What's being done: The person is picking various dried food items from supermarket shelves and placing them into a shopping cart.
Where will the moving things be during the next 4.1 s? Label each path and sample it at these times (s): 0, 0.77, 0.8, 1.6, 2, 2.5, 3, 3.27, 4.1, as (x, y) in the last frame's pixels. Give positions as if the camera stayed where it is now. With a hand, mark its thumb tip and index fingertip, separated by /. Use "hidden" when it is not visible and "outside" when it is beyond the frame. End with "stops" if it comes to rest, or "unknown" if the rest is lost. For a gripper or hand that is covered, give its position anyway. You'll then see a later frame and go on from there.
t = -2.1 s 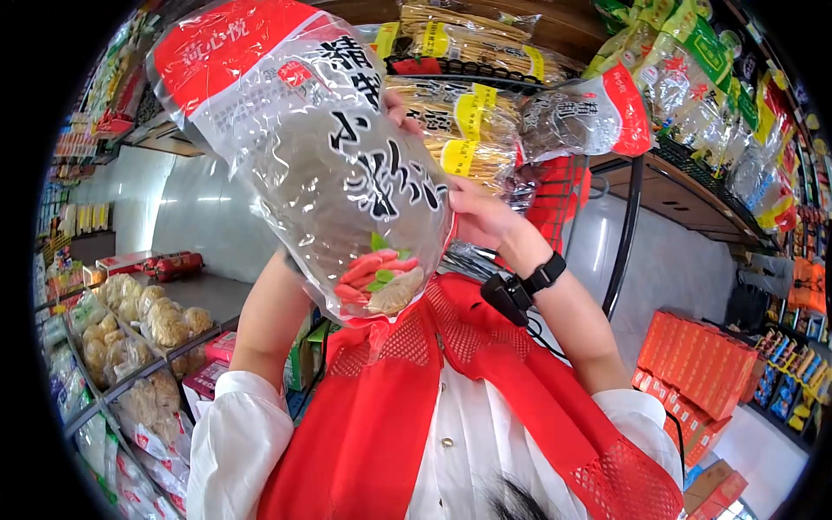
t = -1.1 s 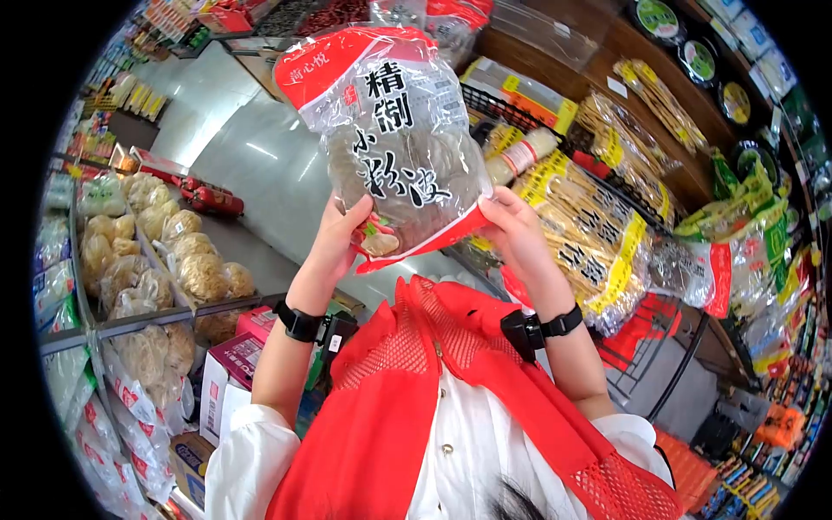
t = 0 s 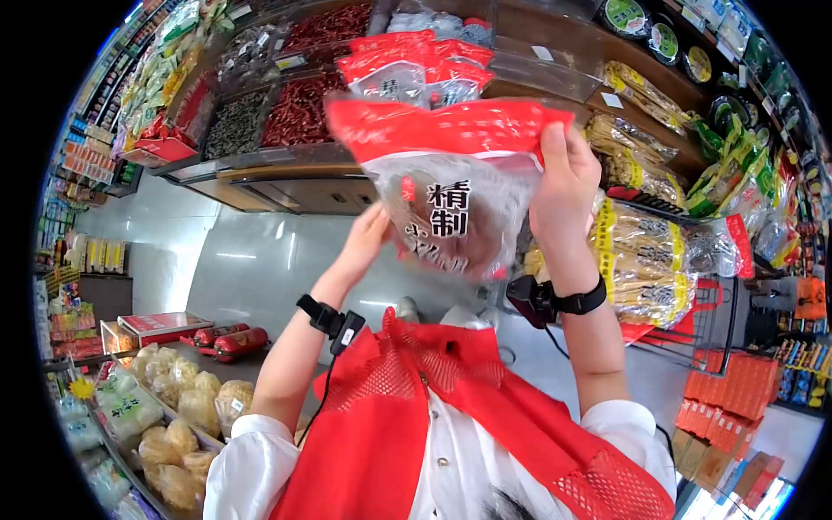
red-topped clear bag of starch sheets: (452, 188) (469, 162) (480, 158) (625, 122) (604, 101) (520, 67) (490, 55) (497, 46) (521, 30)
left hand: (387, 206)/(401, 205) (414, 141)/(417, 130) (420, 138)/(425, 127) (594, 95)/(594, 97) (583, 48)/(590, 54) (497, 67)/(493, 68) (466, 61)/(466, 65) (475, 70)/(474, 60) (487, 63)/(484, 63)
right hand: (558, 120)/(534, 110) (569, 133)/(559, 144) (577, 132)/(567, 145) (672, 132)/(661, 123) (594, 148)/(592, 133) (559, 88)/(545, 92) (521, 72)/(523, 82) (544, 70)/(548, 70) (566, 51)/(567, 49)

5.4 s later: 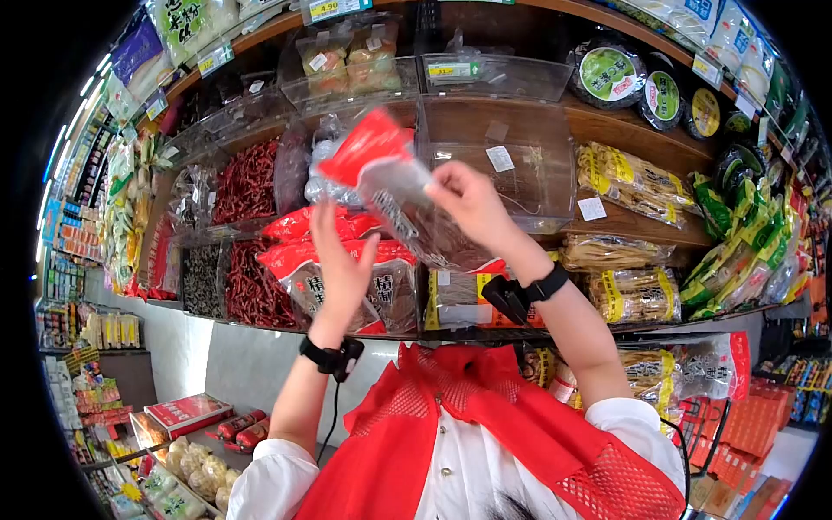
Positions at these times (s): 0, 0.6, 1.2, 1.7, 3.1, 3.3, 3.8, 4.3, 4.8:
red-topped clear bag of starch sheets: (406, 201) (411, 245) (391, 245) (413, 245) (510, 131) (522, 128) (502, 102) (495, 107) (477, 97)
left hand: (372, 232)/(334, 195) (355, 188)/(352, 183) (290, 179)/(287, 172) (320, 195)/(318, 191) (444, 59)/(441, 48) (525, 54)/(524, 50) (494, 37)/(501, 32) (460, 71)/(459, 53) (437, 56)/(434, 50)
right hand: (429, 186)/(432, 183) (479, 252)/(487, 248) (478, 246)/(479, 243) (497, 205)/(494, 198) (573, 187)/(593, 183) (554, 137)/(590, 112) (531, 104)/(531, 109) (510, 128)/(517, 127) (494, 128)/(498, 123)

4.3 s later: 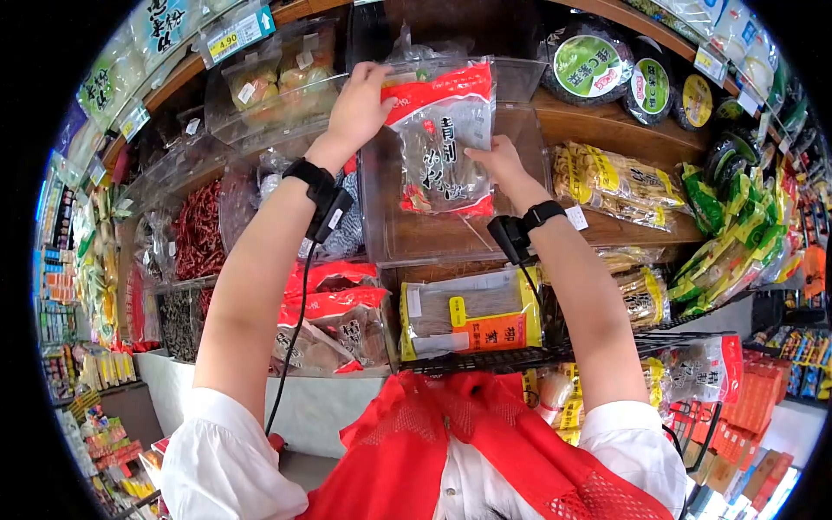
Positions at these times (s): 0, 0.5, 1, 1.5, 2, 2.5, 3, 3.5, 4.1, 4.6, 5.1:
red-topped clear bag of starch sheets: (442, 136) (417, 128) (413, 124) (420, 116) (427, 147) stops
yellow and orange noodle packet: (471, 313) (471, 313) (471, 313) (471, 313) (471, 313) (472, 307) (476, 330) (484, 277) (495, 103) (480, 151) (463, 146)
left hand: (394, 93)/(391, 68) (361, 79)/(357, 70) (360, 63)/(360, 58) (366, 58)/(370, 47) (440, 317)/(447, 307) (426, 347)/(426, 335) (429, 344)/(427, 315) (455, 321)/(453, 317) (433, 166)/(429, 149) (469, 182)/(458, 162) (448, 194)/(439, 188)
right hand: (466, 149)/(476, 144) (448, 151)/(453, 142) (453, 155)/(467, 141) (407, 157)/(409, 146) (505, 287)/(498, 294) (521, 303)/(536, 303) (506, 350)/(514, 346) (590, 337)/(604, 342) (534, 190)/(549, 147) (514, 181)/(533, 167) (495, 195)/(515, 189)

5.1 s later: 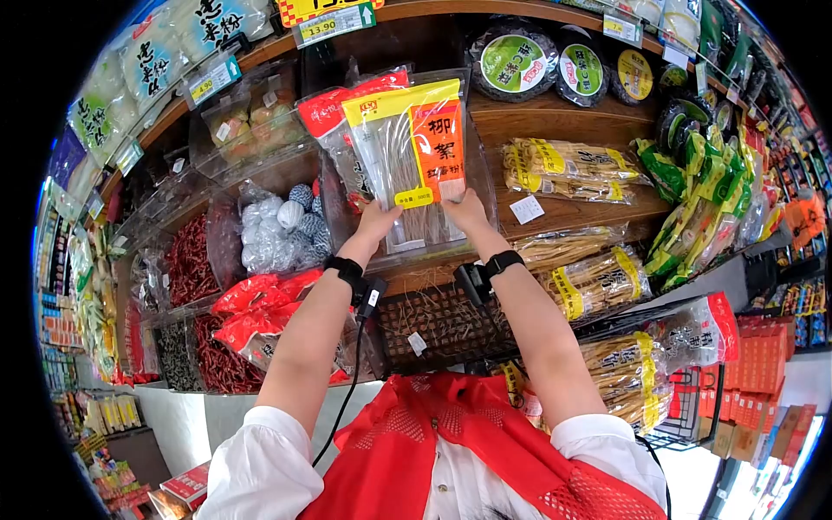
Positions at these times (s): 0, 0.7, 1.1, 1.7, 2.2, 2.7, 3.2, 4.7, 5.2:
yellow and orange noodle packet: (412, 162) (343, 175) (255, 267) (258, 231) (262, 216) stops
red-topped clear bag of starch sheets: hidden hidden hidden (621, 427) (621, 427) (621, 427) (621, 426) (611, 454) (548, 408)
left hand: (400, 204)/(393, 200) (360, 264)/(354, 251) (246, 284)/(260, 273) (272, 248)/(273, 246) (414, 343)/(442, 336) (576, 415)/(598, 414) (606, 432)/(627, 427) (611, 497)/(636, 472) (551, 435)/(568, 422)
right hand: (441, 198)/(461, 192) (425, 216)/(426, 189) (315, 302)/(303, 256) (409, 366)/(419, 339) (478, 413)/(498, 397) (620, 450)/(638, 451) (654, 437)/(650, 442) (658, 488)/(654, 483) (625, 472)/(648, 454)

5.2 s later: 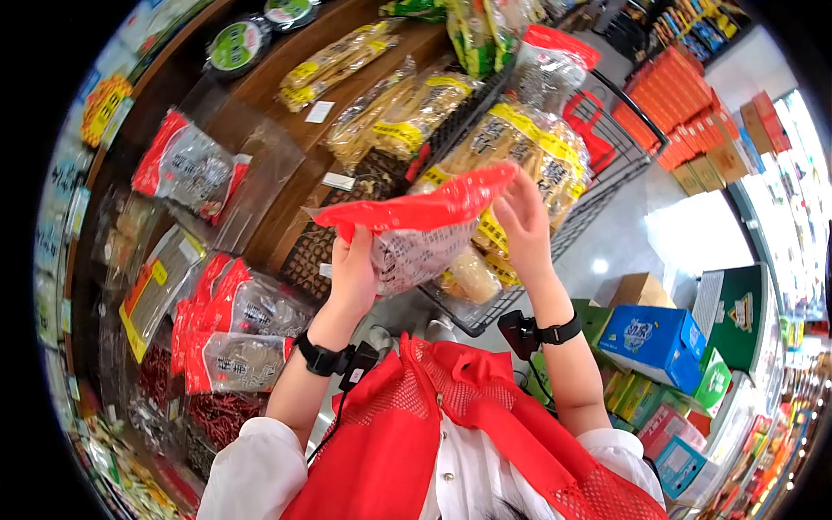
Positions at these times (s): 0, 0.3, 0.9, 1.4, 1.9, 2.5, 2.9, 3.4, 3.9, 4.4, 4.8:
red-topped clear bag of starch sheets: (416, 234) (319, 280) (251, 304) (262, 240) (257, 203) (283, 226) (297, 258) (274, 251) (269, 258) (293, 265) (206, 192)
left hand: (354, 218)/(372, 201) (231, 286)/(246, 274) (151, 355)/(155, 365) (263, 318)/(216, 294) (246, 254)/(248, 243) (237, 279)/(270, 257) (257, 285)/(276, 278) (222, 274)/(239, 270) (225, 296)/(230, 278) (260, 276)/(255, 265) (177, 213)/(171, 210)
right hand: (497, 194)/(505, 161) (336, 233)/(342, 234) (204, 296)/(220, 304) (188, 306)/(193, 306) (188, 286)/(166, 266) (250, 139)/(243, 153) (287, 223)/(285, 235) (258, 206)/(261, 223) (276, 225)/(259, 212) (274, 232)/(280, 237) (196, 171)/(198, 158)

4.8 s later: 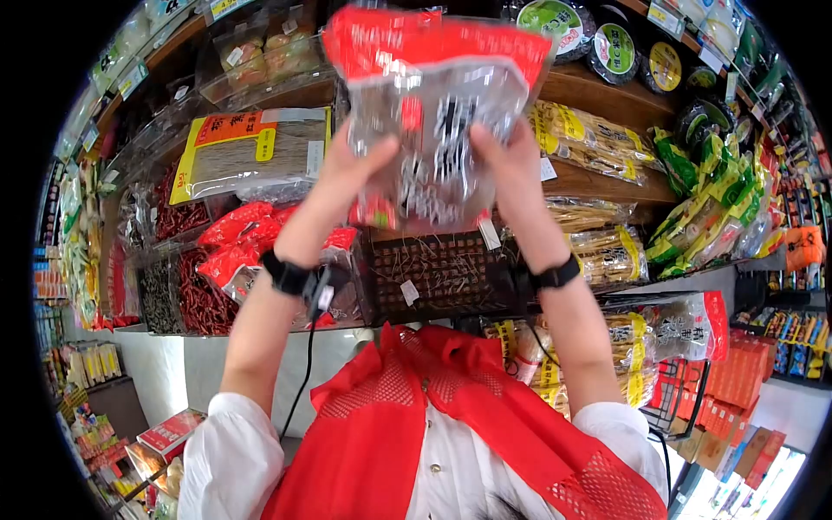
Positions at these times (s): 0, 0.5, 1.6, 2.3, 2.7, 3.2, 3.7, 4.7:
red-topped clear bag of starch sheets: (429, 120) (442, 101) (447, 95) (448, 99) (465, 78) stops
left hand: (398, 138)/(384, 107) (407, 109)/(403, 94) (399, 28)/(402, 24) (261, 203)/(266, 186) (245, 218)/(257, 205) (378, 249)/(393, 238) (541, 388)/(557, 374) (666, 394)/(677, 376)
right hand: (471, 123)/(480, 105) (490, 79)/(487, 81) (426, 115)/(415, 74) (381, 95)/(384, 44) (395, 179)/(410, 131) (521, 401)/(525, 395) (528, 500)/(542, 498) (652, 494)/(657, 488)

